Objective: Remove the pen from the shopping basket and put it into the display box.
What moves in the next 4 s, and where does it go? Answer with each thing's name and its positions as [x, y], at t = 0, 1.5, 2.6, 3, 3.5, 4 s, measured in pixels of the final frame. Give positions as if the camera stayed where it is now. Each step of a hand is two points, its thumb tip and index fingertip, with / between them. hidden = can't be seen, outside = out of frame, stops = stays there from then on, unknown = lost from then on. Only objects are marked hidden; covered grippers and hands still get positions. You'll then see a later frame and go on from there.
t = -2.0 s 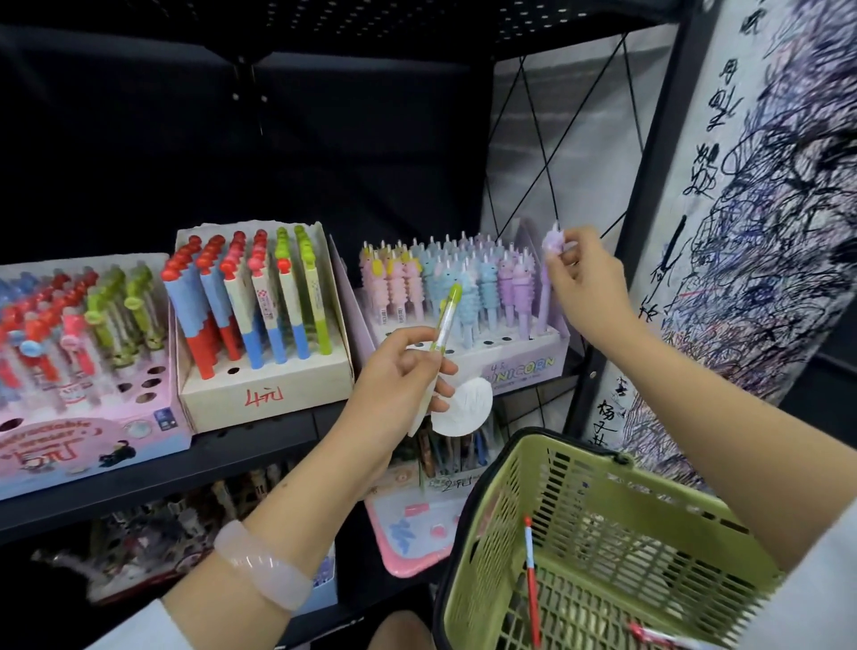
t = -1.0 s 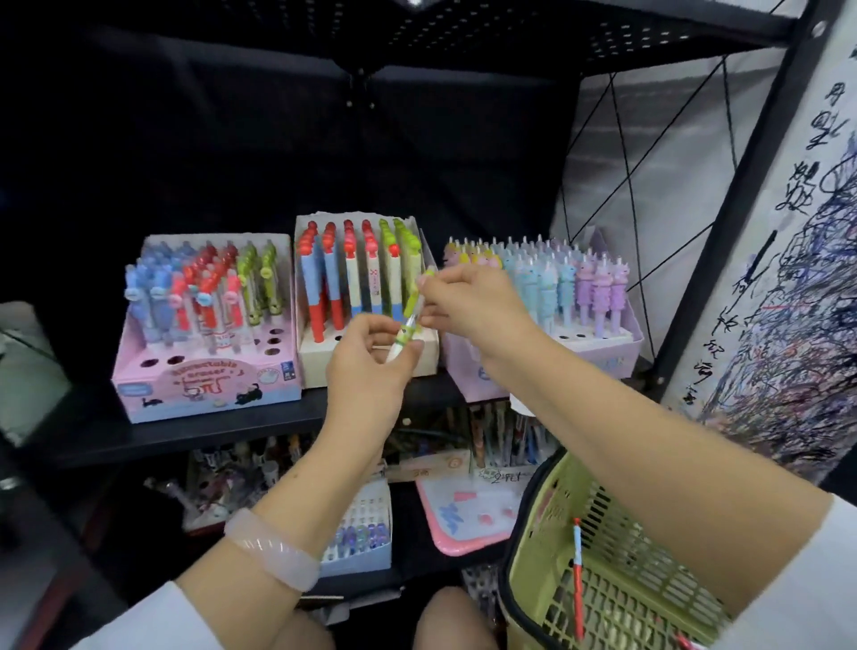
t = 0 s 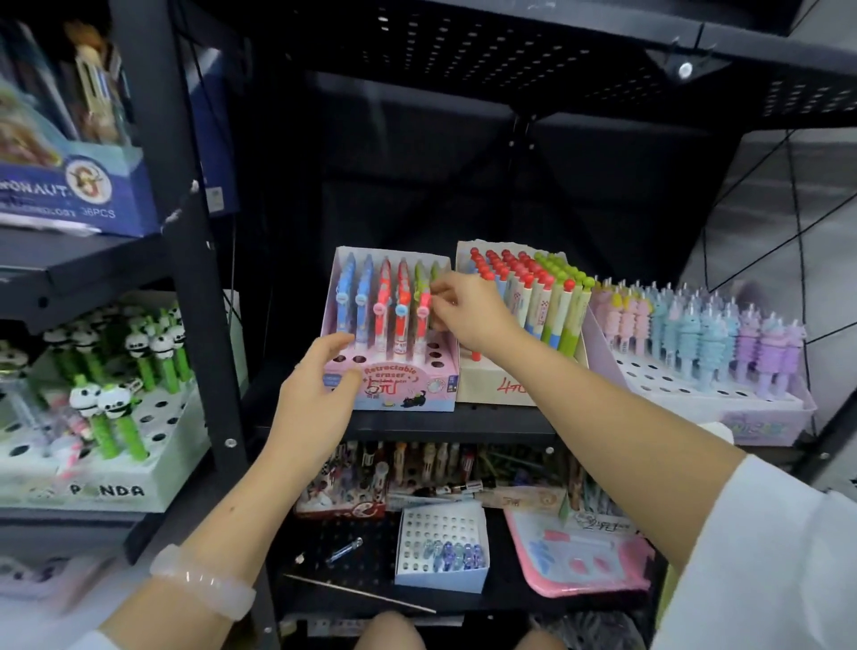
pink-topped white pen: hidden outside outside outside [853, 546] [661, 461]
red-topped white pen: hidden hidden hidden hidden [789, 552] [604, 449]
green and white pen: hidden hidden hidden outside [760, 541] [574, 450]
left hand: [354, 363]/[357, 327] [787, 638]/[791, 628] [804, 649]/[807, 645] [804, 632]/[785, 591] [811, 554]/[828, 573] [627, 481]/[625, 484]
right hand: [434, 297]/[425, 295] outside outside outside/[794, 624] [768, 498]/[752, 488] [667, 382]/[646, 400]

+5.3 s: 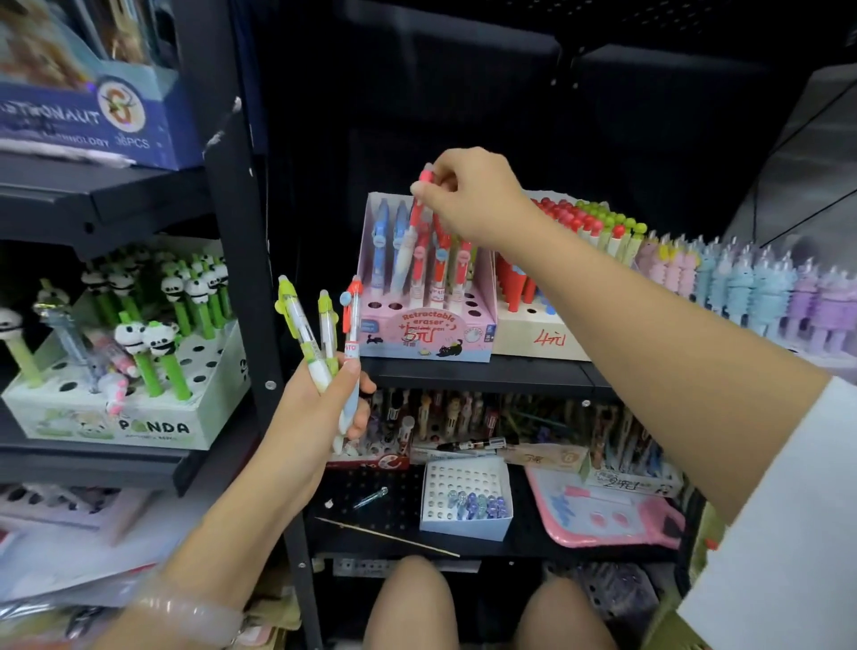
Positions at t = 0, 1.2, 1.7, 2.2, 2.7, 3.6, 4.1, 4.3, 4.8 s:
pink-topped white pen: [411, 235] [481, 279] stops
red-topped white pen: [351, 351] [414, 341] [439, 229] [398, 267] stops
green and white pen: [329, 355] [396, 344] [365, 354] [366, 342] [408, 307] [497, 216] [489, 234] [489, 232] hidden
green and white pen: [309, 348] [375, 339] [345, 340] [339, 335] [383, 291] [390, 280] [398, 285] [402, 285] [420, 286]
left hand: [353, 356]/[364, 381] [419, 349]/[431, 373] [382, 344]/[391, 338] [374, 345]/[391, 334] [419, 291]/[450, 293] [394, 288]/[417, 309] [400, 292]/[424, 309] [403, 291]/[427, 308] [423, 292]/[448, 302]
right hand: [411, 175]/[427, 188] [477, 235]/[497, 233] [453, 185]/[462, 173] [398, 241]/[409, 229] [419, 248]/[387, 261] [499, 191]/[502, 198] [489, 213]/[489, 214] [505, 215]/[482, 217] [515, 232]/[482, 211]

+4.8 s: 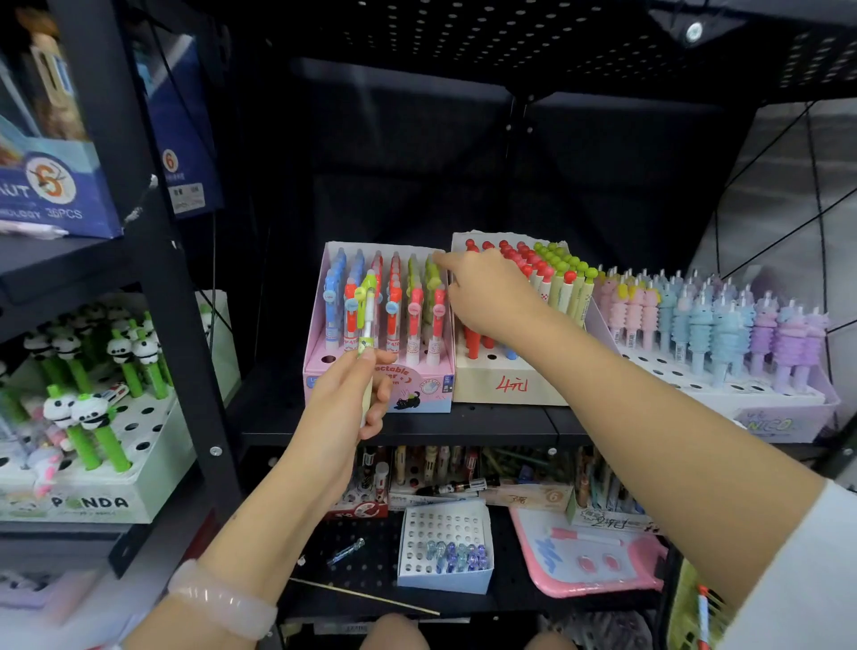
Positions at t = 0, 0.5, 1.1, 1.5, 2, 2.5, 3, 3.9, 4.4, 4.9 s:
red and blue pen: [703, 623] [703, 623] [703, 623] [703, 623] [703, 623] [703, 623] outside outside [817, 493] [588, 398]
green and white pen: [367, 342] [390, 327] [450, 267] [444, 287] hidden hidden hidden hidden hidden hidden
green and white pen: hidden hidden hidden hidden hidden hidden outside outside [763, 541] [569, 476]
left hand: [370, 349]/[397, 357] [391, 338]/[417, 347] [395, 375]/[401, 338] [381, 387]/[393, 355] [471, 386]/[491, 353] [800, 614]/[816, 611] [766, 633]/[765, 632] [744, 600]/[771, 584] [732, 535]/[716, 553] [560, 468]/[573, 494]
right hand: [467, 279]/[436, 258] [400, 264]/[395, 275] [452, 255]/[449, 236] [446, 289]/[439, 273] [497, 314]/[478, 298] outside/[827, 635] outside outside [785, 466]/[743, 485] [572, 416]/[569, 421]

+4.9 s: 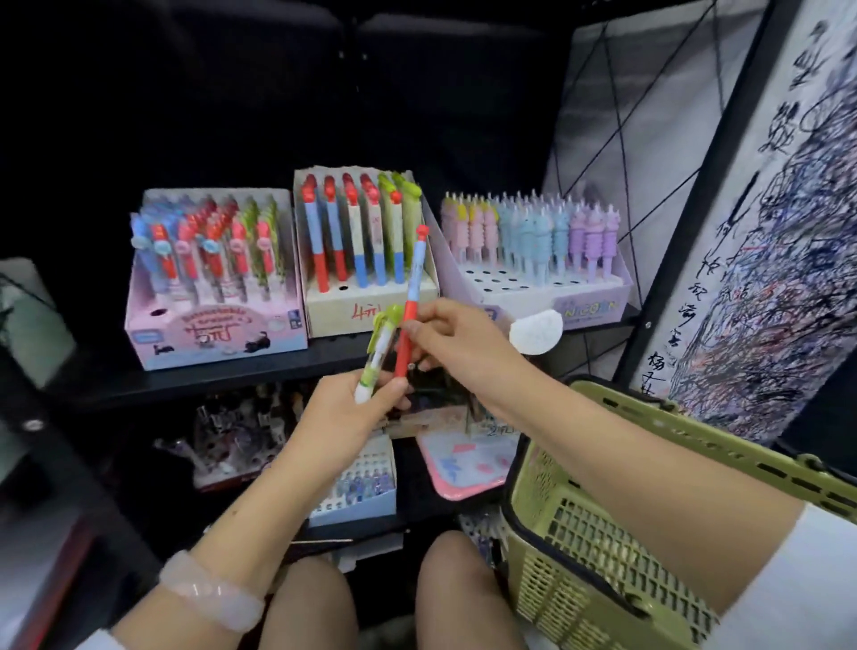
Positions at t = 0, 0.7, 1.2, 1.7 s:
red and blue pen: [411, 303] [334, 234] [302, 231] [302, 231]
green and white pen: [374, 365] [250, 323] [214, 319] [94, 233]
left hand: [399, 371]/[409, 390] [264, 336]/[278, 345] [251, 333]/[246, 333] [145, 337]/[124, 302]
right hand: [401, 323]/[397, 327] [332, 247]/[344, 254] [238, 262]/[256, 284] [117, 202]/[142, 197]

